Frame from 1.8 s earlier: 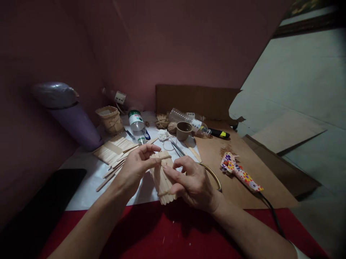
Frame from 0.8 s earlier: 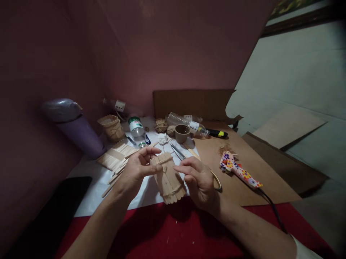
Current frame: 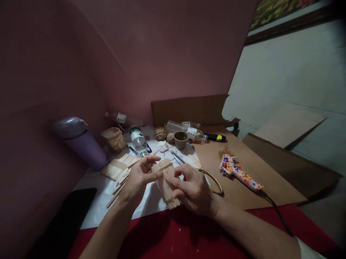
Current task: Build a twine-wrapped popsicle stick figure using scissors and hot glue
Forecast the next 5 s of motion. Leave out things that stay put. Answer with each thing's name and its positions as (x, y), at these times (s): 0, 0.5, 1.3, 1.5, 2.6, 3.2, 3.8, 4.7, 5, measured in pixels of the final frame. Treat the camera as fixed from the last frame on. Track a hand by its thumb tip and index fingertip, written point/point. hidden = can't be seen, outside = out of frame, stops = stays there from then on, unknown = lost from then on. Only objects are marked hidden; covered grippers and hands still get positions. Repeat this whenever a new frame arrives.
twine-wrapped popsicle stick holder: (167, 184) (167, 184) (166, 184) (166, 185) (168, 185) (167, 182) (166, 175) (170, 177) (171, 180)
floral hot glue gun: (238, 172) (238, 172) (238, 172) (238, 172) (238, 172) (238, 172) (235, 171) (218, 174) (198, 173)
left hand: (165, 172)/(159, 160) (165, 168)/(161, 173) (164, 171)/(156, 174) (165, 173)/(156, 174) (166, 173)/(158, 176) (164, 169)/(157, 173) (159, 163)/(155, 168) (160, 164)/(156, 172) (160, 165)/(160, 173)
right hand: (174, 197)/(164, 176) (173, 195)/(164, 176) (173, 197)/(164, 178) (176, 191)/(165, 176) (175, 184)/(166, 176) (178, 176)/(170, 171) (232, 167)/(234, 162) (214, 188)/(226, 213) (192, 184)/(204, 199)

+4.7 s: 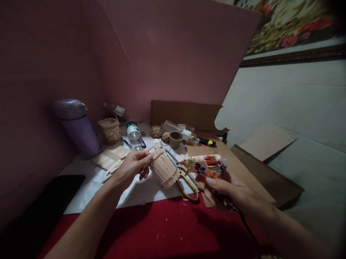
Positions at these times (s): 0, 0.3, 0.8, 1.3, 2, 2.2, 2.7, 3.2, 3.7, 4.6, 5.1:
floral hot glue gun: (208, 168) (190, 166) (187, 164) (184, 163) (184, 164) (185, 165) (186, 165) (186, 165) (187, 166) stops
right hand: (204, 178)/(212, 201) (185, 175)/(193, 189) (180, 171)/(193, 188) (176, 170)/(192, 186) (177, 172)/(189, 184) (178, 172)/(190, 184) (178, 172)/(191, 188) (178, 173)/(192, 187) (180, 172)/(193, 186) (181, 175)/(195, 188) (181, 175)/(194, 189)

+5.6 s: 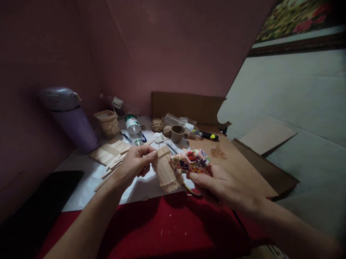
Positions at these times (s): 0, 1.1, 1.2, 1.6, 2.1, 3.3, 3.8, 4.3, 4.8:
twine-wrapped popsicle stick holder: (167, 170) (167, 171) (167, 171) (167, 170) (165, 163) (158, 156) (165, 168) (161, 167) (158, 170)
floral hot glue gun: (194, 163) (196, 159) (196, 159) (218, 145) (220, 158) (223, 161) stops
left hand: (160, 151)/(157, 159) (161, 152)/(157, 161) (161, 152)/(157, 161) (159, 151)/(155, 160) (154, 147)/(150, 154) (148, 144)/(143, 150) (156, 150)/(151, 157) (153, 148)/(148, 155) (152, 149)/(144, 158)
right hand: (188, 173)/(203, 188) (190, 169)/(201, 186) (189, 169)/(200, 186) (212, 154)/(218, 165) (221, 160)/(223, 156) (171, 177)/(160, 177) (184, 146)/(185, 145) (183, 150)/(183, 153) (171, 159)/(168, 163)

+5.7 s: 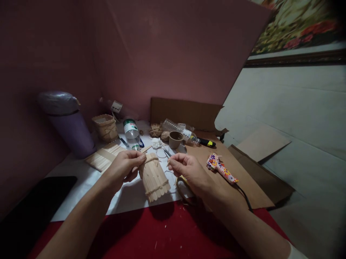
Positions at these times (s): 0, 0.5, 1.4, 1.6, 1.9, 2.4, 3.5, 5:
small cut wooden stick piece: (169, 163) (162, 167) (166, 169) (167, 171) (165, 171) (158, 170) (158, 169) (161, 167)
left hand: (149, 155)/(142, 165) (151, 155)/(144, 165) (151, 156)/(144, 165) (151, 155)/(145, 164) (151, 156)/(145, 165) (152, 156)/(147, 165) (151, 154)/(143, 166) (160, 166)/(153, 164)
right hand: (167, 161)/(169, 166) (168, 165)/(164, 170) (166, 169)/(167, 169) (166, 168)/(168, 169) (172, 171)/(164, 172) (163, 169)/(160, 170) (156, 176)/(159, 159) unknown

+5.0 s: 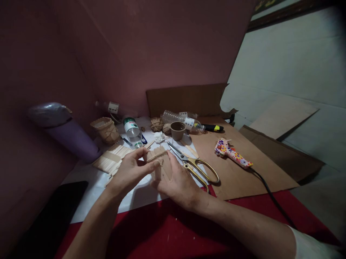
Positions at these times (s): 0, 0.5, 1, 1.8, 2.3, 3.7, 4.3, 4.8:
left hand: (160, 161)/(153, 160) (159, 161)/(153, 159) (159, 164)/(156, 155) (160, 162)/(155, 160) (159, 160)/(156, 157) (157, 154)/(155, 159) (158, 154)/(157, 157) (161, 161)/(157, 156)

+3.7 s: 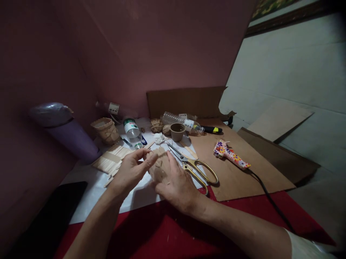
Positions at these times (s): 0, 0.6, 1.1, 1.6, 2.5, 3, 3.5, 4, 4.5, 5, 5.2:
twine-wrapped popsicle stick holder: (161, 170) (161, 170) (162, 169) (163, 167) (164, 162) stops
small cut wooden stick piece: (161, 164) (162, 164) (163, 163) (163, 160) (164, 155) (165, 156) (165, 156) (165, 156) (165, 157) (167, 158) (170, 155)
left hand: (158, 154)/(155, 160) (158, 155)/(157, 157) (161, 161)/(157, 157) (153, 149)/(146, 144) (167, 161)/(169, 157) (166, 166)/(171, 159) (165, 165)/(169, 158) (164, 165)/(171, 158) (167, 164)/(169, 161) (171, 163)/(167, 151) (171, 163)/(165, 149)

